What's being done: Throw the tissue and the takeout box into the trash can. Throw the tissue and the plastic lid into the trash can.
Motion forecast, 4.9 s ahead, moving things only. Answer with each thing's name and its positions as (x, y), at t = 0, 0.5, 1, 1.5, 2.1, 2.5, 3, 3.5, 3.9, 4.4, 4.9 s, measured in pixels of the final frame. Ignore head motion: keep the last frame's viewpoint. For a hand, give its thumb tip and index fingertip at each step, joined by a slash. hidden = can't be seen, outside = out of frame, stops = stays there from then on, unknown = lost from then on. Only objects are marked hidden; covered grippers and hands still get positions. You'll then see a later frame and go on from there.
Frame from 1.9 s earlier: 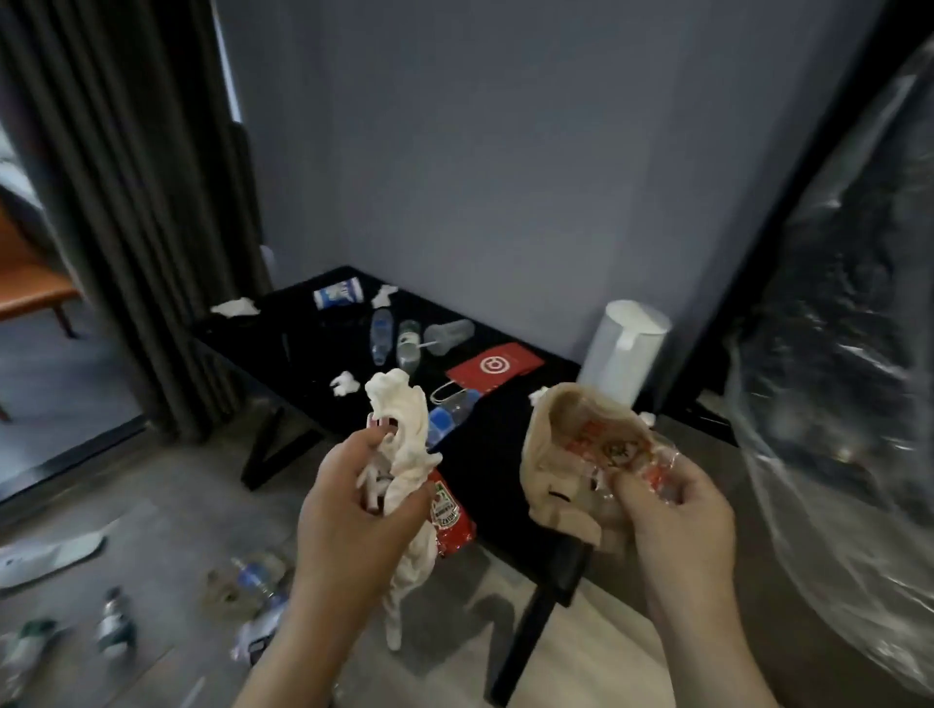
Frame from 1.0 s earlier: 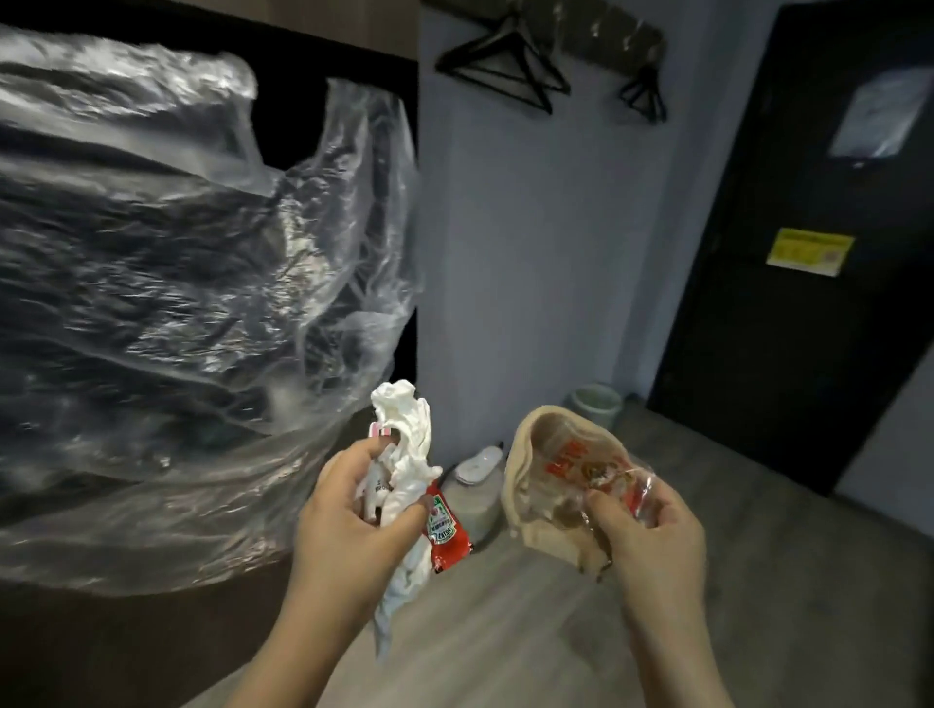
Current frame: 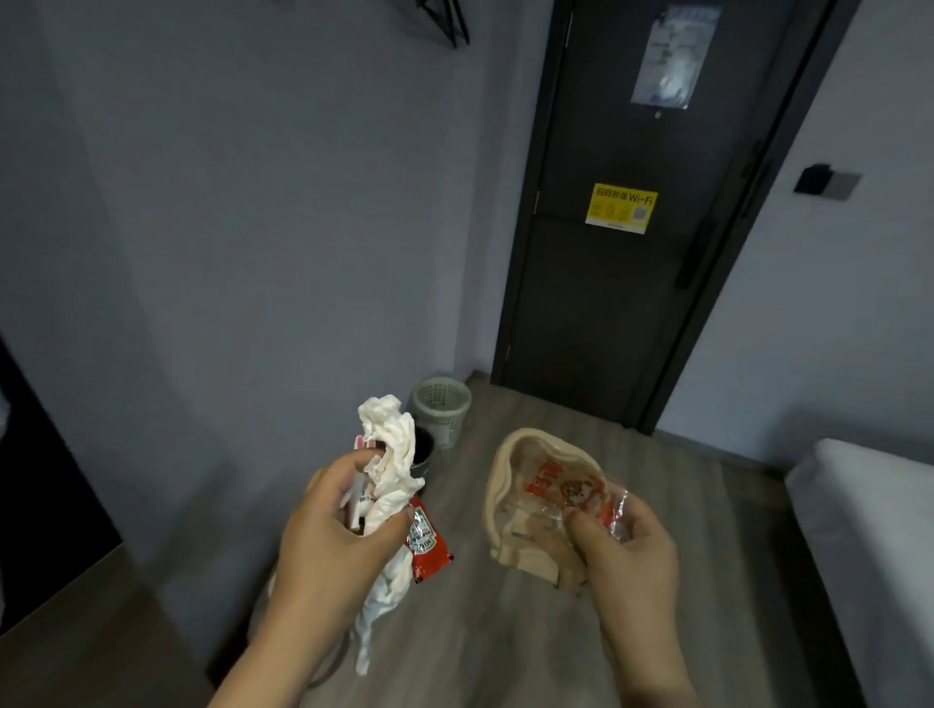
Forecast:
crumpled white tissue with red ketchup packet: (390, 485) (470, 332) (453, 277) (455, 274) (426, 331) (410, 393) (404, 427) (403, 428) hidden hidden hidden
brown pulp takeout box with clear printed wrapper: (550, 504) (544, 394) (513, 344) (497, 338) (464, 371) (451, 424) (448, 462) (425, 465) (396, 472) stops
left hand: (407, 520)/(393, 465) (479, 355)/(466, 322) (455, 297)/(452, 271) (457, 289)/(454, 269) (434, 340)/(418, 335) (418, 400)/(408, 400) (413, 429)/(398, 435) (404, 435)/(399, 437) (396, 433)/(392, 434) (392, 401)/(384, 403) (413, 310)/(400, 309)
right hand: (569, 518)/(577, 488) (563, 361)/(564, 346) (518, 300)/(520, 295) (504, 293)/(505, 288) (471, 320)/(471, 315) (451, 374)/(452, 370) (444, 413)/(445, 412) (424, 414)/(425, 413) (416, 418)/(414, 419) (415, 384)/(410, 385) (421, 288)/(406, 288)

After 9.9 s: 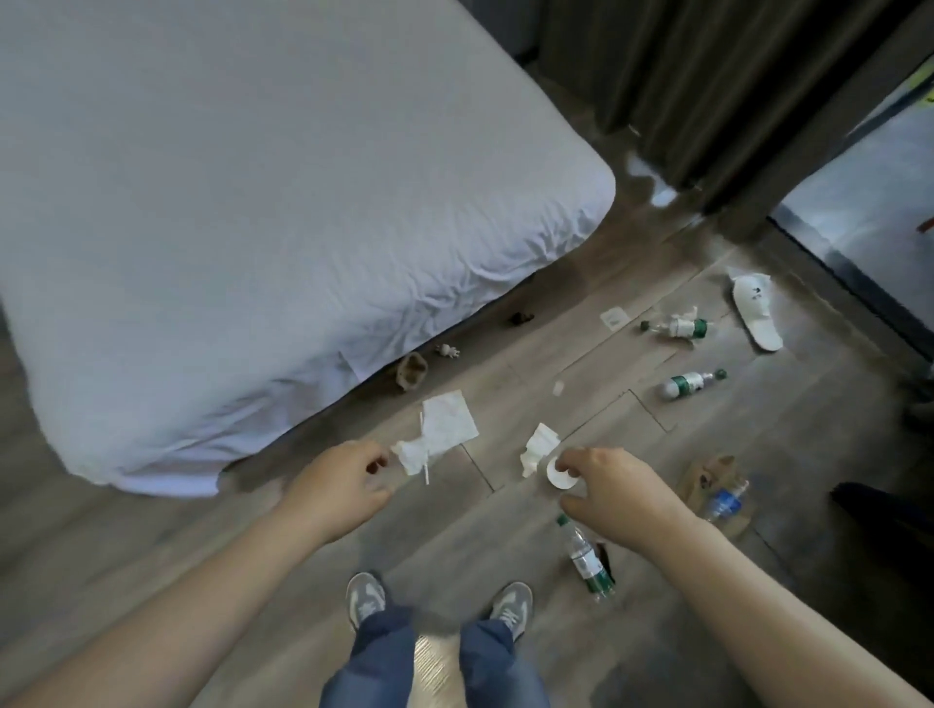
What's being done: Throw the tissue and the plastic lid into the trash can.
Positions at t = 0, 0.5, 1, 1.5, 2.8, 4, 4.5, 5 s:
flat square white tissue: (448, 420) (448, 420) (448, 420) (448, 420) (455, 419) (514, 424) (515, 424) (501, 418)
crumpled white tissue: (410, 455) (410, 455) (410, 455) (410, 455) (436, 457) (499, 446) (497, 449) (488, 445)
long folded white tissue: (539, 448) (539, 448) (539, 448) (539, 448) (539, 448) (539, 448) (539, 448) (516, 455)
small twisted tissue scrap: (362, 510) (362, 510) (373, 503) (374, 493) hidden hidden hidden hidden
white straw: (425, 455) (425, 455) (425, 455) (425, 455) (432, 472) (456, 482) (467, 456) (472, 473)
left hand: (391, 485)/(389, 462) (362, 483)/(359, 472) (371, 507)/(362, 493) (365, 498)/(364, 498) (450, 441)/(440, 426) (514, 459)/(505, 423) (505, 463)/(499, 422) (484, 455)/(479, 417)
right hand: (562, 488)/(555, 463) (455, 465)/(451, 450) (431, 471)/(423, 462) (435, 481)/(428, 471) (511, 462)/(512, 448) (545, 479)/(569, 452) (550, 475)/(582, 450) (512, 467)/(515, 444)

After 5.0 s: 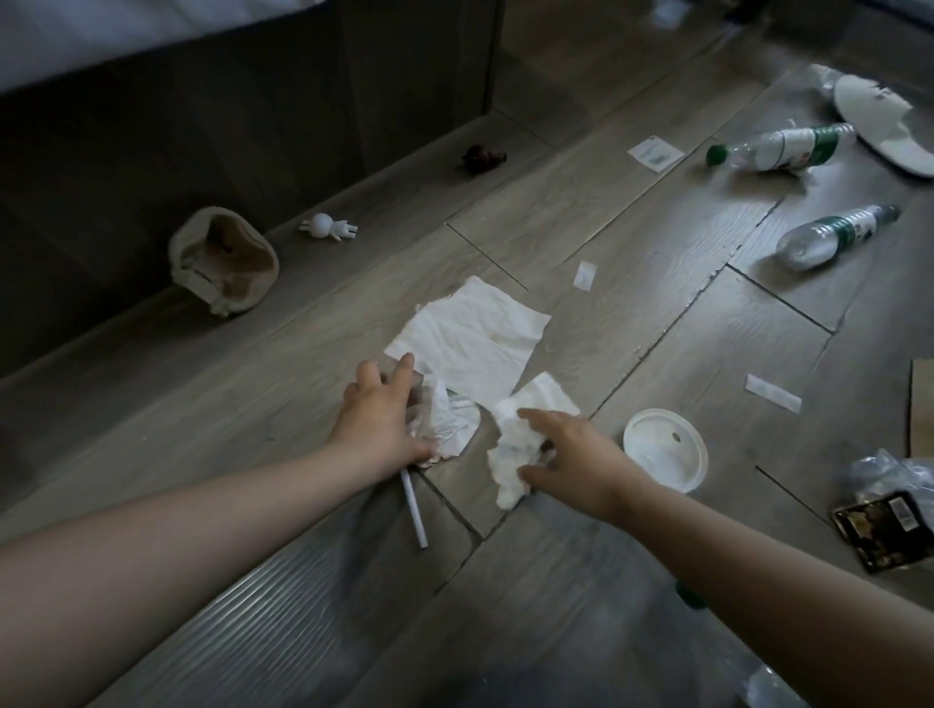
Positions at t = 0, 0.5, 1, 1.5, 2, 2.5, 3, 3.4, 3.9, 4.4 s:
flat square white tissue: (471, 339) (471, 339) (471, 339) (495, 326) (497, 313) (506, 358) (604, 421) (660, 424) stops
crumpled white tissue: (447, 420) (461, 434) hidden hidden hidden hidden hidden hidden hidden hidden
long folded white tissue: (522, 434) (508, 456) (499, 439) (470, 344) hidden hidden hidden hidden hidden hidden
white straw: (412, 504) (390, 493) (443, 494) (441, 393) (451, 392) (480, 411) (578, 484) (634, 486) (637, 474) (640, 476)
round white plastic lid: (665, 450) (665, 450) (658, 444) (650, 439) (649, 435) (649, 448) (789, 500) (876, 525) (849, 531) (847, 538)
crumpled clear plastic wrapper with black packet: (890, 514) (890, 514) (890, 514) (890, 514) (890, 514) (890, 514) (890, 514) (890, 514) (904, 504) (860, 485)
left hand: (439, 448)/(412, 352) (518, 503)/(471, 368) (484, 467)/(475, 430) (465, 366)/(444, 352) (516, 377)/(466, 331) (475, 384)/(459, 389) (567, 443)/(547, 450) (618, 445)/(594, 445) stops
right hand: (520, 465)/(516, 406) (558, 431)/(560, 394) (595, 418)/(599, 379) (613, 459)/(656, 396) (613, 456)/(651, 395) (613, 469)/(651, 404) (720, 510)/(800, 448) (805, 534)/(872, 487) (784, 544)/(833, 491) (805, 532)/(915, 481)

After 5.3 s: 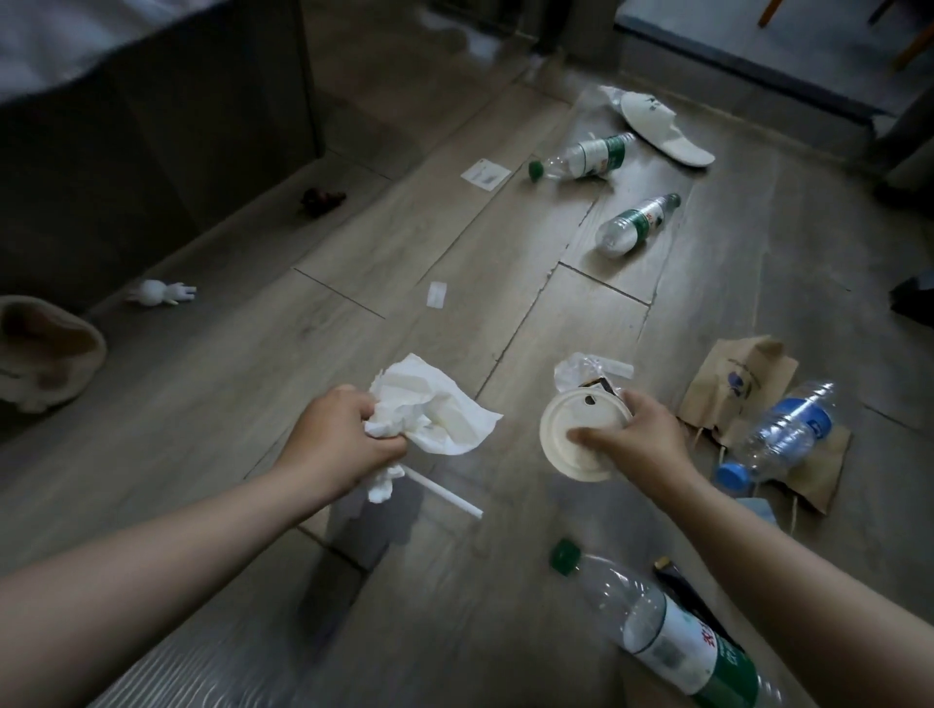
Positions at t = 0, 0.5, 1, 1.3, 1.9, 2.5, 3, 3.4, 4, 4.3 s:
flat square white tissue: (432, 407) (262, 399) (116, 276) hidden hidden hidden hidden hidden hidden hidden
white straw: (410, 474) (244, 485) outside hidden hidden hidden hidden hidden hidden hidden
round white plastic lid: (584, 434) (432, 448) (539, 444) hidden hidden hidden hidden hidden hidden hidden
crumpled clear plastic wrapper with black packet: (590, 374) (447, 395) (537, 394) outside hidden hidden hidden hidden hidden hidden
left hand: (397, 438)/(373, 449) (217, 450)/(178, 465) outside unknown
right hand: (571, 436)/(591, 414) (419, 456)/(438, 418) (511, 459)/(546, 385) unknown

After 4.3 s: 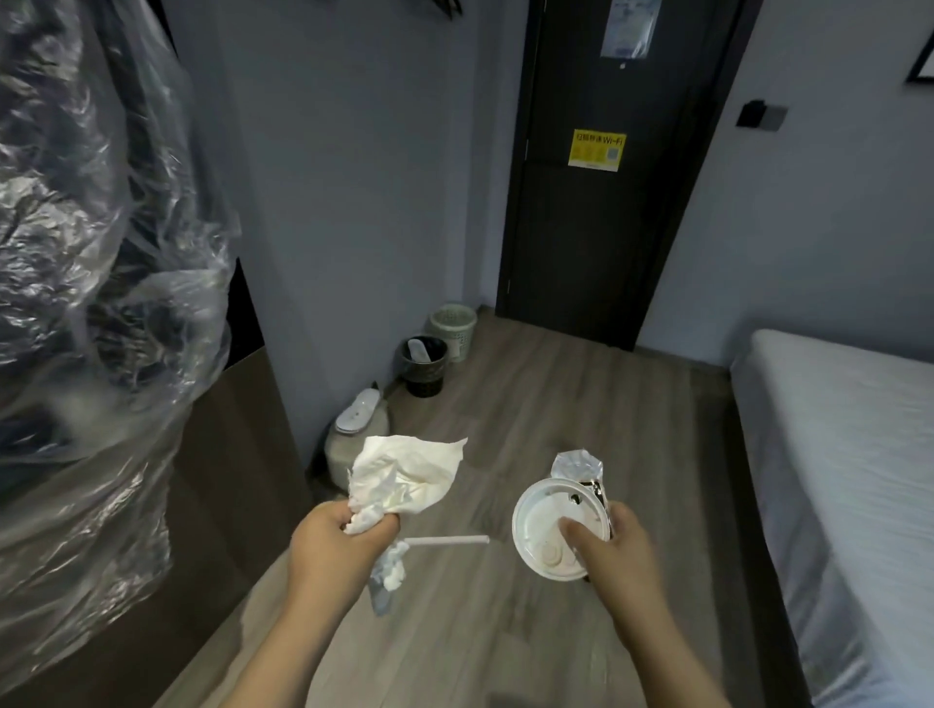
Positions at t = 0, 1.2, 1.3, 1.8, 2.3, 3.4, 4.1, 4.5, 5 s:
flat square white tissue: (404, 474) (441, 296) (433, 286) (419, 274) (424, 260) (422, 299) (422, 317) stops
white straw: (426, 542) (453, 300) (444, 290) (431, 273) (435, 257) (424, 297) (419, 317) hidden hidden
round white plastic lid: (560, 528) (515, 311) (505, 297) (483, 284) (478, 271) (462, 302) (461, 329) (437, 337) (422, 343)
crumpled clear plastic wrapper with black packet: (579, 469) (513, 267) (502, 253) (479, 245) (477, 236) (460, 270) (458, 299) (434, 308) (426, 318)
left hand: (385, 519)/(380, 541) (437, 288)/(436, 294) (429, 279)/(428, 283) (419, 266)/(413, 264) (430, 246)/(423, 251) (422, 291)/(417, 290) (427, 319)/(422, 322) (416, 319)/(414, 322) (416, 322)/(414, 324)
right hand: (562, 528)/(572, 521) (511, 289)/(511, 283) (501, 269)/(501, 270) (481, 259)/(480, 255) (479, 245)/(479, 246) (459, 275)/(461, 275) (458, 303)/(459, 305) (431, 310)/(435, 314) (431, 316)/(430, 320)

